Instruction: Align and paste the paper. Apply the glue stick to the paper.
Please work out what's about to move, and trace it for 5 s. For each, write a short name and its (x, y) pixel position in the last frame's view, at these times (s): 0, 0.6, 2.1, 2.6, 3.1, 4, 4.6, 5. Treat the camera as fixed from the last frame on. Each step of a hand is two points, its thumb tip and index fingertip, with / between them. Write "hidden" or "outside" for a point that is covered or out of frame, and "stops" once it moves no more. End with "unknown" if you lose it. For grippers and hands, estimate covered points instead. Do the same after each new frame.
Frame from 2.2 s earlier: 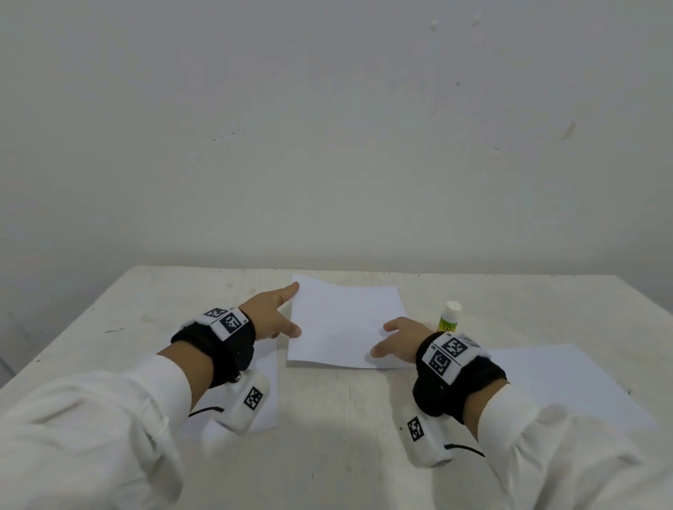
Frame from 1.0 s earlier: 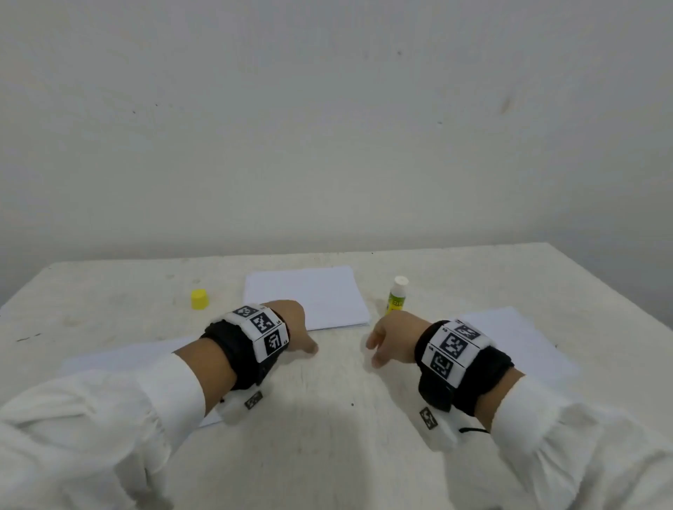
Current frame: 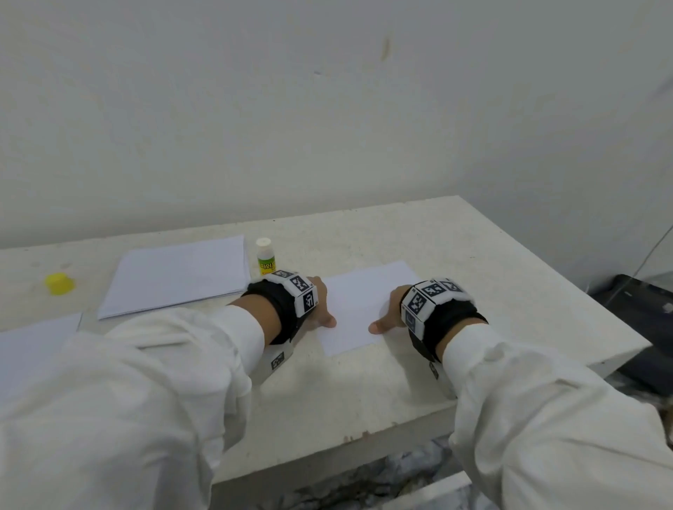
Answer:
white paper sheet: (361, 304) (366, 305) (373, 290) (359, 300) (256, 354) (201, 367) stops
yellow glue stick: (266, 258) (266, 258) (266, 258) (266, 258) (266, 258) (200, 278) (117, 311) (211, 296)
left hand: (339, 316)/(313, 286) (340, 312)/(335, 281) (332, 324)/(338, 314) (313, 337)/(312, 307) (173, 377)/(193, 340) (122, 427)/(139, 363) (106, 418)/(136, 357) (106, 425)/(127, 356)
right hand: (359, 336)/(395, 319) (368, 331)/(397, 313) (366, 353)/(352, 321) (396, 333)/(397, 337) (330, 282)/(337, 261) (193, 287)/(207, 269) (101, 315)/(128, 311) (199, 298)/(219, 300)

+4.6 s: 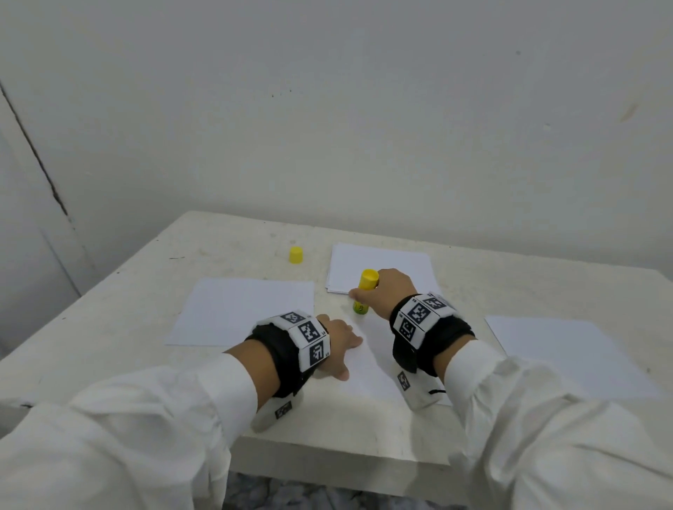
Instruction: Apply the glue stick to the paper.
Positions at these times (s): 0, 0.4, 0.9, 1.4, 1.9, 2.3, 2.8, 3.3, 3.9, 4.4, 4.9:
yellow glue stick: (365, 291) (434, 302) (474, 302) (364, 299) (362, 341) (398, 356) (479, 367) (472, 306) (478, 317) (511, 357) (483, 285)
left hand: (348, 372)/(360, 331) (347, 378)/(351, 328) (349, 373)/(355, 313) (345, 382)/(353, 308) (344, 387)/(352, 311) (340, 386)/(349, 307) (344, 386)/(352, 308) (356, 381)/(362, 311) (448, 388)/(443, 330) (448, 388)/(442, 329) (446, 390)/(439, 339)
right hand: (350, 290)/(375, 294) (420, 300)/(444, 307) (464, 302)/(482, 309) (350, 301)/(373, 304) (347, 345)/(370, 346) (381, 359)/(400, 360) (462, 369)/(473, 367) (460, 310)/(477, 315) (464, 320)/(488, 322) (505, 368)/(501, 358) (482, 295)/(482, 282)

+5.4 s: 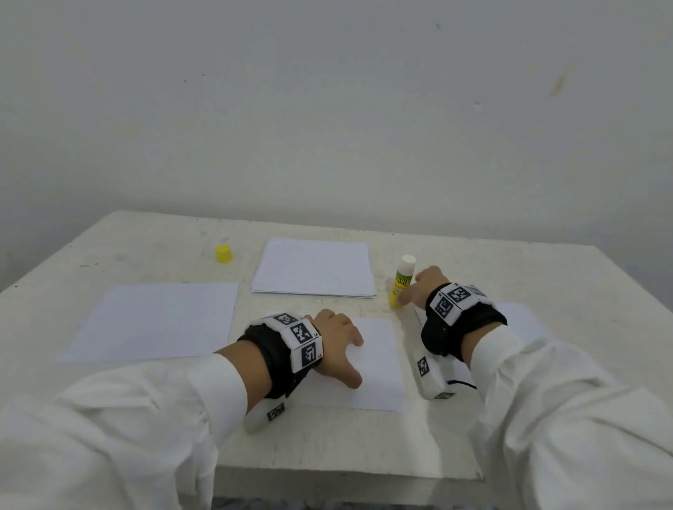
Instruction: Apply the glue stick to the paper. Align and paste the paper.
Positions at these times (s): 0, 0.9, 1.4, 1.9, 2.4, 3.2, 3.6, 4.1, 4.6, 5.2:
white paper sheet: (156, 321) (156, 321) (156, 319) (151, 312) (149, 322) (145, 321) (140, 318) (137, 313) (133, 304) (240, 303)
left hand: (358, 378)/(362, 337) (139, 339)/(133, 300) (140, 346)/(127, 314) (138, 342)/(115, 300) (134, 312)/(146, 261) (108, 296)/(92, 293) (109, 337)/(88, 332) (111, 329)/(92, 329) (87, 310)/(93, 322) (185, 315)/(174, 279)
right hand: (402, 299)/(417, 284) (204, 320)/(239, 297) (196, 317)/(217, 297) (189, 325)/(185, 325) (206, 319)/(206, 322) (206, 317)/(212, 321) (199, 319)/(215, 322) (193, 325)/(220, 319) (194, 325)/(210, 320) (309, 337)/(318, 326)

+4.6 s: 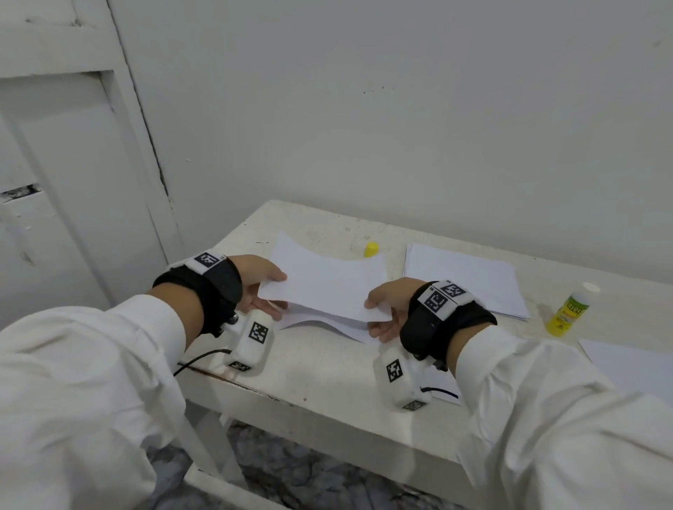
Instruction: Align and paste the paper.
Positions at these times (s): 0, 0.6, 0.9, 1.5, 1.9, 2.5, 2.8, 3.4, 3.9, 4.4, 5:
white paper sheet: (327, 282) (437, 297) (507, 354) (505, 368) (503, 367) (506, 368) (504, 370) (514, 372) (516, 375) (517, 375) (493, 375)
left hand: (284, 279)/(284, 291) (370, 300)/(360, 266) (432, 361)/(439, 352) (425, 370)/(433, 361) (425, 371)/(432, 364) (425, 374)/(430, 365) (422, 372)/(426, 362) (422, 375)/(431, 367) (423, 375)/(432, 367) (422, 375)/(431, 367) (427, 375)/(430, 322)
right hand: (368, 310)/(373, 309) (488, 345)/(500, 336) (563, 401)/(580, 391) (553, 417)/(574, 414) (553, 418)/(572, 410) (554, 417)/(572, 410) (564, 416)/(589, 421) (579, 426)/(595, 427) (574, 427)/(590, 426) (573, 427)/(587, 425) (547, 425)/(546, 386)

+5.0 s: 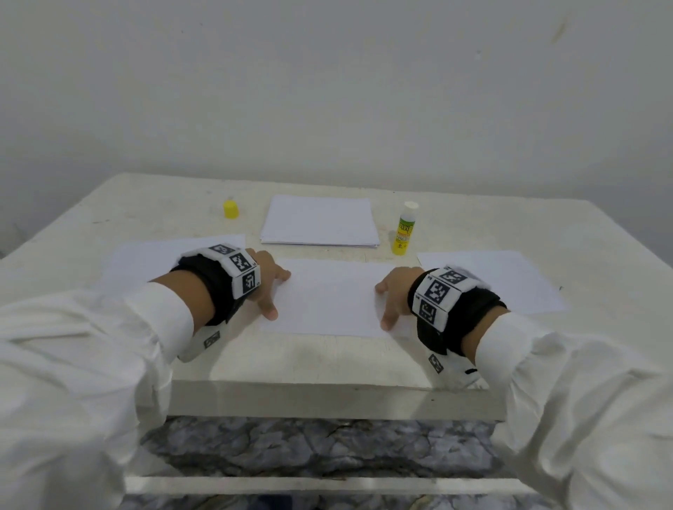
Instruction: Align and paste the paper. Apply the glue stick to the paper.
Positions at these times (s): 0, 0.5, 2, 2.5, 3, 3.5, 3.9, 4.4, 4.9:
white paper sheet: (328, 298) (328, 298) (328, 298) (328, 298) (328, 298) (328, 298) (330, 291) (314, 211) (314, 219)
left hand: (279, 315)/(287, 267) (276, 316)/(287, 259) (272, 333)/(283, 256) (271, 332)/(285, 257) (272, 333)/(281, 265) (284, 326)/(288, 259) (275, 296)/(293, 270) (266, 220)/(275, 206) (267, 225)/(276, 216)
right hand: (377, 329)/(386, 298) (284, 329)/(289, 266) (357, 315)/(342, 263) (292, 335)/(288, 274) (392, 331)/(381, 264) (389, 331)/(382, 259) (388, 334)/(382, 276) (362, 223)/(359, 222) (358, 229)/(369, 215)

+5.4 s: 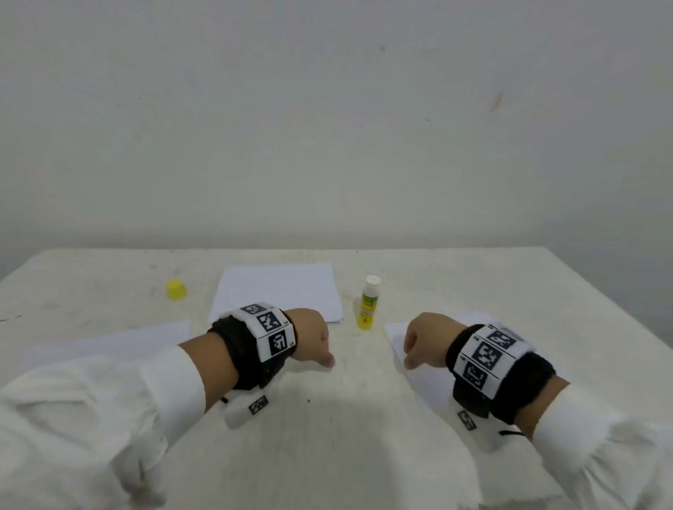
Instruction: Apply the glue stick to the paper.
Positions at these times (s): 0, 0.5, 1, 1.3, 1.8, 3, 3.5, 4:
left hand: (335, 360)/(315, 356) (431, 369)/(395, 344) (429, 369)/(403, 349) (430, 370)/(409, 349) (431, 372)/(401, 337) (423, 370)/(393, 311) (426, 369)/(382, 339) (430, 376)/(419, 307)
right hand: (404, 362)/(409, 348) (457, 382)/(487, 355) (463, 391)/(483, 376) (459, 388)/(484, 377) (458, 380)/(487, 373) (474, 380)/(477, 362) (462, 382)/(476, 369) (451, 385)/(481, 377)

